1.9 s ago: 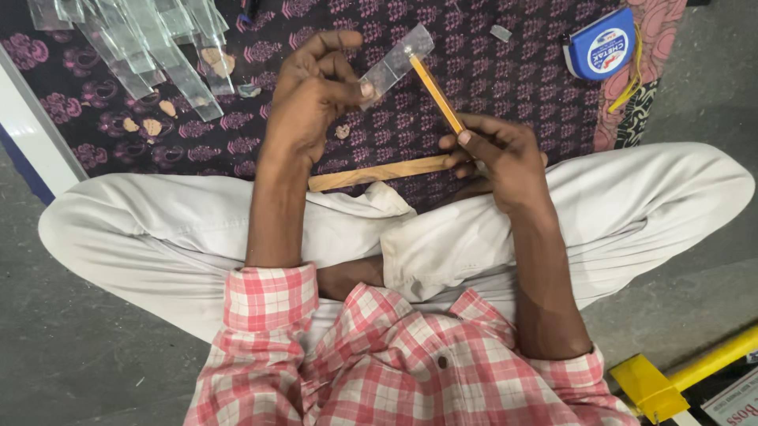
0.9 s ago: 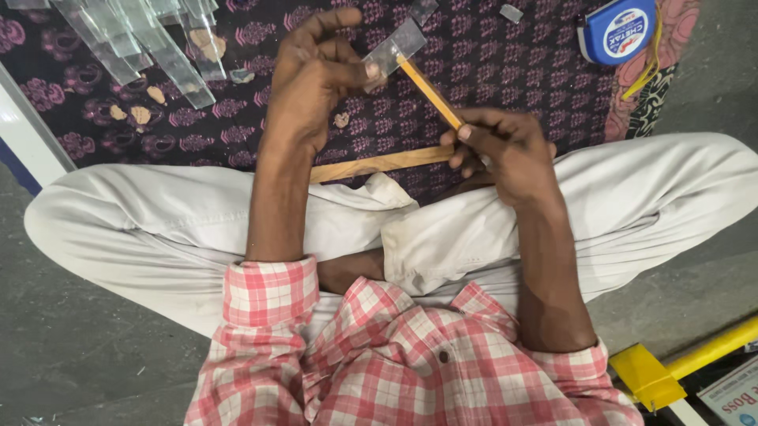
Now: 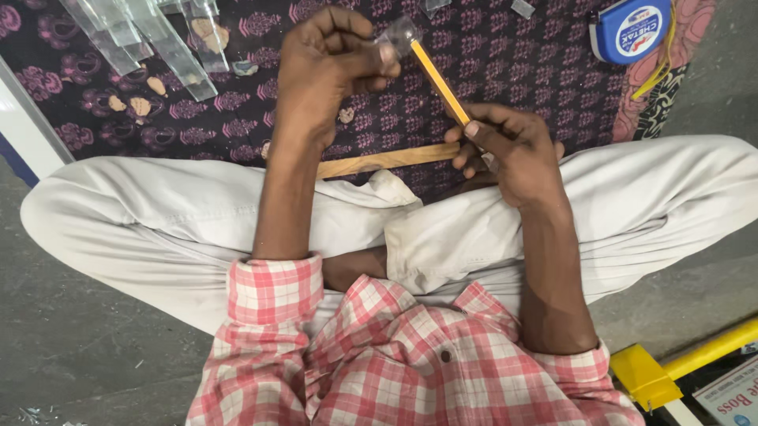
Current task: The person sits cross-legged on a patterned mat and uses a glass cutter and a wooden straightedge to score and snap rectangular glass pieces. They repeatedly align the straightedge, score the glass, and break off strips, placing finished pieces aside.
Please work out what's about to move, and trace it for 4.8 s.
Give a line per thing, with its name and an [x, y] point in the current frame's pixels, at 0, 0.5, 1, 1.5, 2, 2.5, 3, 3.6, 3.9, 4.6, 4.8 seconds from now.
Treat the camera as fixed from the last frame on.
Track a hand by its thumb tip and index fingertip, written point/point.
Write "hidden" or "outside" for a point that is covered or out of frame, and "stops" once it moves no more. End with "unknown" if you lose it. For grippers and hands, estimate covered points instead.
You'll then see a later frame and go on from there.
yellow glass cutter: [448, 97] [441, 98] [445, 99] [454, 99] [449, 105] [430, 120] [419, 126] [423, 122] [421, 119] [427, 113] [425, 114]
clear glass strip: [397, 39] [402, 35] [400, 37] [399, 37] [400, 38] [397, 43] [402, 46] [402, 45] [386, 52] hidden hidden
left hand: [386, 50]/[371, 25] [380, 44]/[353, 4] [381, 42]/[353, 7] [378, 44]/[354, 10] [379, 43]/[356, 10] [377, 46]/[356, 11] [380, 48]/[361, 15] [379, 49]/[364, 16] [377, 48]/[364, 17] outside outside
right hand: [471, 124]/[457, 108] [464, 126]/[452, 107] [465, 128]/[454, 107] [467, 124]/[452, 111] [465, 129]/[450, 115] [453, 139]/[425, 133] [446, 151]/[418, 140] [450, 149]/[424, 136] [454, 147]/[425, 136] [450, 146]/[434, 136] [448, 154]/[441, 138]

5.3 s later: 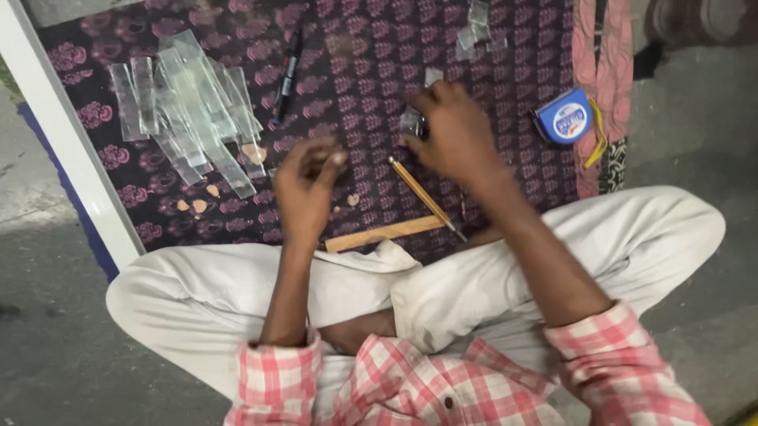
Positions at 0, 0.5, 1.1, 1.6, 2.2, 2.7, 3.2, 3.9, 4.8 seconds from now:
wooden straightedge: [386, 232] [386, 232] [386, 232] [386, 232] [386, 232] [386, 232] [386, 232] [391, 233] [362, 161]
clear glass strip: hidden hidden hidden hidden hidden [223, 238] [325, 206] [320, 187] [320, 187]
small square glass piece: [411, 122] [419, 91] [446, 77] hidden hidden hidden hidden hidden hidden
left hand: [340, 152]/[331, 139] [322, 156]/[314, 140] [325, 157]/[316, 142] [279, 169]/[278, 161] [168, 237]/[158, 231] [178, 233]/[165, 222] [241, 213]/[238, 207] [366, 245]/[369, 227] [348, 192]/[338, 168]
right hand: [407, 138]/[414, 103] [413, 100]/[417, 77] [441, 91]/[457, 77] [474, 112]/[485, 100] [382, 147]/[388, 143] [263, 192]/[277, 190] [388, 163]/[393, 154] [394, 237]/[391, 212] [368, 201]/[381, 183]

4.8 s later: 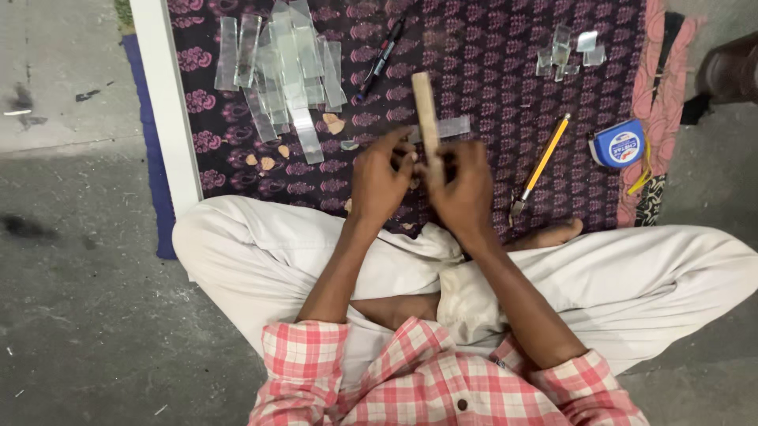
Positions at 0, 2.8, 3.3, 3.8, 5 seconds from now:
yellow glass cutter: [542, 163] [538, 177] [522, 235] [449, 179] [451, 145]
wooden straightedge: [428, 128] hidden [421, 180] hidden [417, 145]
right hand: [426, 169]/[444, 153] [527, 180]/[551, 172] [502, 206]/[493, 192] [431, 160]/[424, 165] [436, 155]/[434, 140]

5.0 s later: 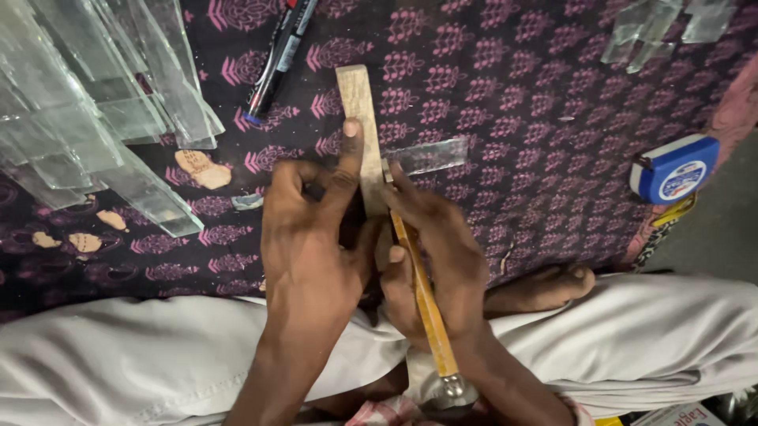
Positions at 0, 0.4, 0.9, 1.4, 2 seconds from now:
yellow glass cutter: [420, 284] [419, 291] [431, 303] [431, 295] [406, 277]
wooden straightedge: [364, 140] [365, 143] [378, 162] [370, 174] [364, 149]
left hand: [372, 225]/[357, 131] [378, 230]/[360, 137] [378, 218]/[364, 128] [372, 230]/[357, 144] [367, 224]/[353, 151]
right hand: [391, 241]/[392, 188] [389, 232]/[389, 183] [409, 266]/[407, 218] [403, 249]/[403, 204] [376, 250]/[391, 242]

